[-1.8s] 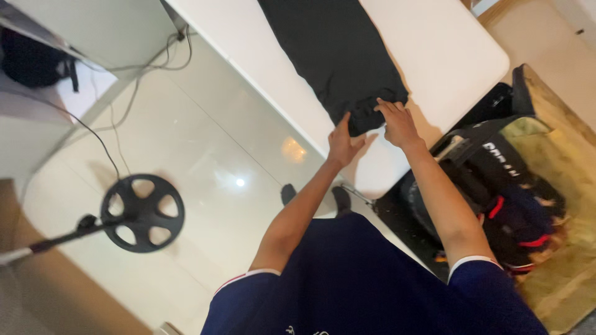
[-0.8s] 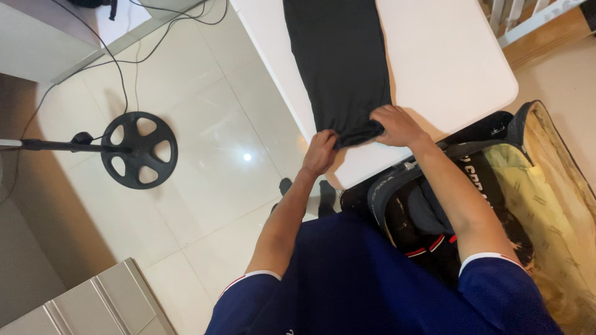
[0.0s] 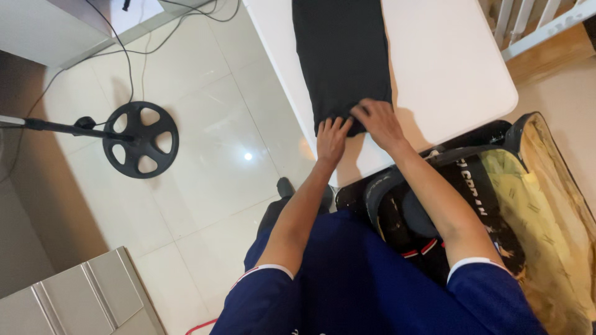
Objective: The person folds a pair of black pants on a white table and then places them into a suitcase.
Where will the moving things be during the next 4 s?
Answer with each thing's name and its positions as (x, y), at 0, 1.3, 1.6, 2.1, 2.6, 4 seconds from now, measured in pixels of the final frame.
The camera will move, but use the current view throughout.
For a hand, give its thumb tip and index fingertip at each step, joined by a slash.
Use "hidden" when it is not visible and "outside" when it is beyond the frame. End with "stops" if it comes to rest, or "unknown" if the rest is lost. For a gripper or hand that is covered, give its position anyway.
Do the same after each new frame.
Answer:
black pants: (343, 54) (343, 45) (340, 41) (342, 41) (343, 43) (345, 52)
left hand: (340, 130)/(350, 113) (335, 116)/(342, 104) (334, 109)/(340, 97) (338, 115)/(347, 95) (340, 120)/(341, 111) (351, 139)/(347, 113)
right hand: (367, 119)/(362, 109) (369, 114)/(368, 104) (368, 108)/(360, 91) (369, 116)/(362, 93) (368, 124)/(363, 101) (319, 110)/(324, 81)

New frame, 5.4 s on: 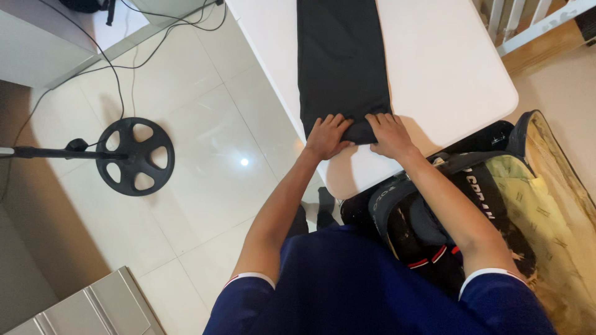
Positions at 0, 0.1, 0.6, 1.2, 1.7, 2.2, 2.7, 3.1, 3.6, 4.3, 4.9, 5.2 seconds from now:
black pants: (342, 65) (343, 65) (345, 70) (344, 71) (343, 71) (348, 69) (351, 67) (349, 65) (347, 65) (348, 55) stops
left hand: (352, 145)/(352, 121) (353, 143)/(354, 118) (352, 150)/(362, 123) (352, 152)/(363, 125) (352, 147)/(353, 122) (346, 140)/(355, 121) (348, 128)/(345, 118) (338, 85)/(327, 63) (371, 51)/(364, 24) (369, 100)/(363, 77) (345, 135)/(347, 111) (344, 139)/(343, 110)
right hand: (370, 146)/(366, 115) (367, 146)/(368, 115) (362, 117)/(362, 103) (351, 114)/(357, 84) (374, 150)/(372, 120) (368, 151)/(362, 118) (354, 145)/(352, 121) (357, 143)/(351, 123) (355, 143)/(351, 122) (354, 140)/(355, 119) (367, 134)/(364, 106) (369, 134)/(367, 114)

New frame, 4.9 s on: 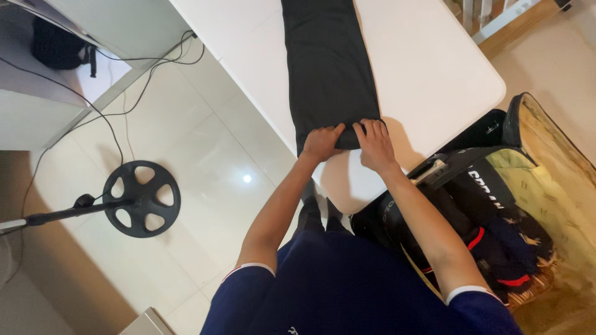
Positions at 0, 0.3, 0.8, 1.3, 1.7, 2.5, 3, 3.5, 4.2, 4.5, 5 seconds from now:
black pants: (331, 74) (333, 75) (336, 83) (339, 82) (340, 80) (340, 74) (341, 68) (341, 67) (341, 62) (341, 59) (346, 64)
left hand: (343, 153)/(341, 129) (343, 158)/(337, 131) (351, 160)/(356, 133) (352, 163)/(361, 137) (354, 164)/(356, 138) (343, 151)/(337, 128) (349, 153)/(350, 119) (351, 149)/(359, 118) (349, 149)/(360, 116) (349, 146)/(359, 115) (346, 149)/(360, 120)
right hand: (364, 150)/(356, 125) (366, 148)/(361, 130) (358, 146)/(355, 126) (367, 128)/(359, 107) (362, 144)/(358, 118) (357, 159)/(354, 126) (352, 123)/(355, 104) (349, 70)/(359, 48) (310, 25)/outside outside (373, 111)/(365, 94)

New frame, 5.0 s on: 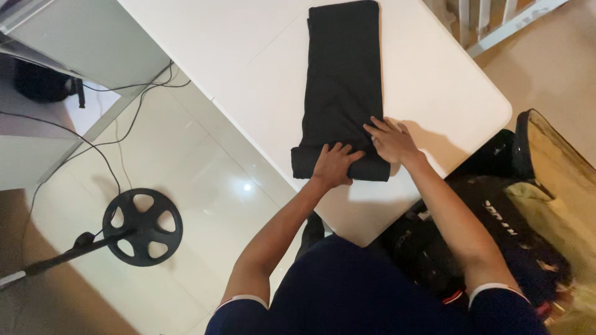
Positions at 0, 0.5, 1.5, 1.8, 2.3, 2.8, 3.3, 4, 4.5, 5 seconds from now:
black pants: (344, 95) (344, 101) (350, 95) (348, 100) (344, 96) (346, 118) (351, 129) (353, 131) (347, 130) (349, 138)
left hand: (350, 183)/(363, 152) (343, 188)/(364, 163) (337, 163)/(348, 146) (343, 166)/(346, 142) (350, 158)/(352, 129) (338, 177)/(346, 150) (331, 171)/(352, 161) (337, 166)/(352, 152) (346, 175)/(357, 151) (348, 178)/(355, 147)
right hand: (376, 141)/(366, 122) (381, 143)/(365, 124) (358, 175)/(363, 142) (356, 167)/(360, 146) (358, 162)/(361, 130) (353, 171)/(355, 147) (355, 151)/(355, 130) (352, 187)/(358, 155) (361, 171)/(362, 147) (354, 176)/(360, 146)

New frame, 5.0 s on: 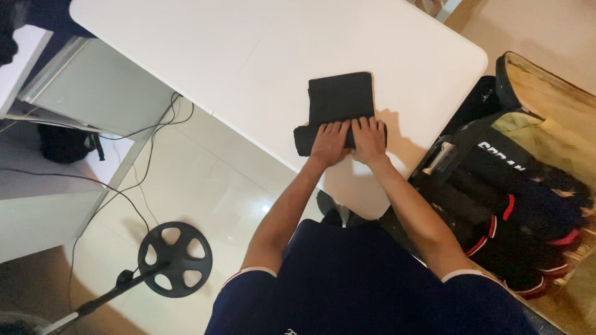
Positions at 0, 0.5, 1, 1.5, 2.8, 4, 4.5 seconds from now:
black pants: (341, 116) (338, 118) (336, 113) (335, 124) (332, 119) (345, 151) (393, 174)
left hand: (349, 154)/(348, 123) (354, 158)/(343, 126) (351, 151)/(341, 120) (339, 150)/(339, 125) (338, 134)/(335, 101) (337, 162)/(347, 135) (381, 176)/(398, 165)
right hand: (355, 152)/(353, 122) (348, 126)/(351, 111) (354, 148)/(353, 116) (358, 151)/(356, 121) (344, 135)/(343, 105) (354, 166)/(362, 143) (406, 196)/(418, 174)

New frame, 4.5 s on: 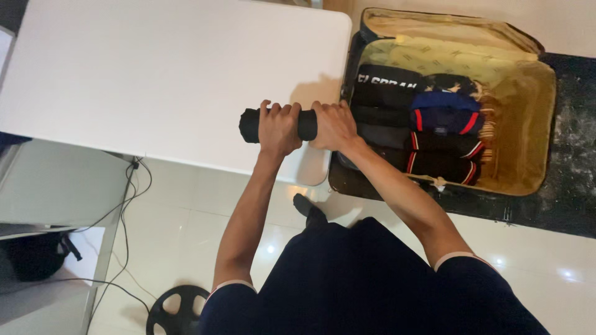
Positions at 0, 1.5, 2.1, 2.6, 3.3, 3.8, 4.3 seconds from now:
black pants: (298, 126) (510, 115) (496, 125) (489, 132) (482, 142) (492, 137) (482, 144)
left hand: (291, 132)/(296, 116) (515, 116)/(483, 113) (502, 140)/(473, 122) (496, 118)/(507, 119) (488, 122)/(492, 123) (489, 120)/(498, 121) (488, 124)/(497, 122)
right hand: (319, 140)/(319, 117) (482, 146)/(531, 134) (482, 145)/(510, 134) (484, 152)/(508, 135) (485, 162)/(497, 148) (486, 169)/(504, 159) (471, 176)/(486, 168)

